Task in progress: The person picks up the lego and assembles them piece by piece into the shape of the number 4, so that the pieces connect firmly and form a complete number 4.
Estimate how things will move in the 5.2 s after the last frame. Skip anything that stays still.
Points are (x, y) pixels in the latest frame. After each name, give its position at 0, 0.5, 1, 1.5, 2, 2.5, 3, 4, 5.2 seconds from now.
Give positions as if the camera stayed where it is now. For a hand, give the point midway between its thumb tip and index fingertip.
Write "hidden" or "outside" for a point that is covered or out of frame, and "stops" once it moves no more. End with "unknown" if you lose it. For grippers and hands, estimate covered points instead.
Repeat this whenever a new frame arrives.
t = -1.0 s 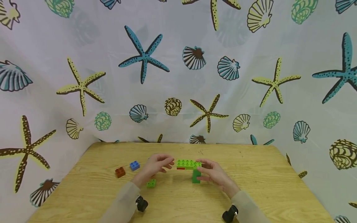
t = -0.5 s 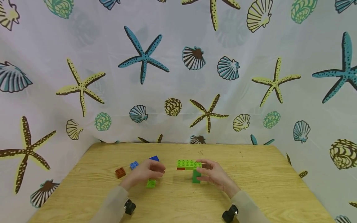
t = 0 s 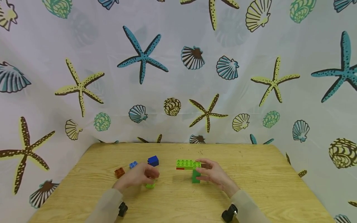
small lime green lego piece: (150, 185) (150, 185) (152, 184) (157, 180) (161, 168) (166, 160) (173, 155) (188, 157) (197, 163)
left hand: (150, 171) (149, 178) (150, 179) (153, 174) (159, 163) (163, 154) (167, 149) (180, 152) (187, 159)

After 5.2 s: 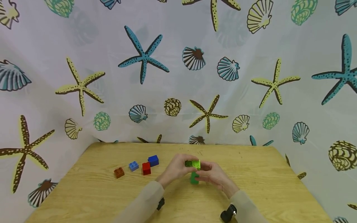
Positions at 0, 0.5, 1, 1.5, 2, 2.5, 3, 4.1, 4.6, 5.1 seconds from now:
left hand: (187, 160) (187, 160) (187, 160) (187, 160) (187, 159) (179, 153) (165, 147) (150, 152) stops

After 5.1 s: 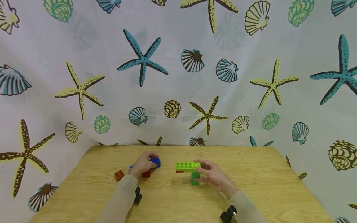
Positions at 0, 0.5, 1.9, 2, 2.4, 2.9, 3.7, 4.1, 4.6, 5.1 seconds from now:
dark blue lego brick: (156, 163) (161, 157) (173, 154) (174, 154) (180, 155) (188, 157) (196, 161) stops
left hand: (151, 156) (156, 151) (167, 149) (168, 149) (174, 149) (181, 151) (187, 155) stops

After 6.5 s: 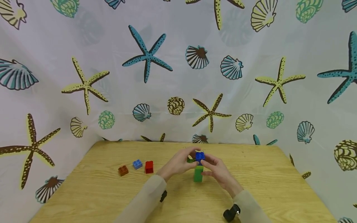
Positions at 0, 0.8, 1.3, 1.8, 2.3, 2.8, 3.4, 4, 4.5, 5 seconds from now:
tall red lego brick: (149, 167) (149, 167) (149, 167) (149, 167) (149, 167) (149, 167) (150, 167) (152, 162) (158, 159) (163, 154)
left hand: (189, 151) (184, 148) (173, 143) (161, 146) (152, 151) (147, 155) (147, 158) (150, 156) (157, 151) (161, 150)

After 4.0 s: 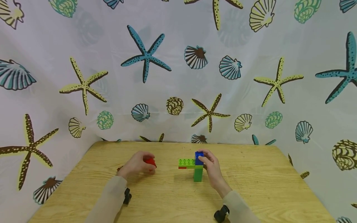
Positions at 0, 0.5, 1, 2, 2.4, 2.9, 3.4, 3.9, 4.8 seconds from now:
tall red lego brick: (151, 162) (157, 159) (162, 155) (178, 155) (182, 157) stops
left hand: (149, 156) (156, 151) (160, 150) (172, 150) (175, 151) (175, 152) (176, 152) (175, 149) (176, 149)

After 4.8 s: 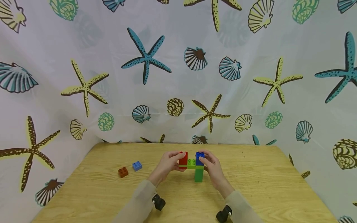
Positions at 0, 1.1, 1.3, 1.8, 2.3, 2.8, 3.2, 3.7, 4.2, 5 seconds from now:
brown lego brick: (123, 172) (123, 172) (123, 172) (123, 172) (123, 172) (123, 172) (124, 171) (125, 170) (129, 166) (143, 155)
left hand: (176, 149) (163, 149) (160, 151) (149, 160) (132, 163) (125, 163) (126, 165) (125, 164) (129, 159) (140, 149)

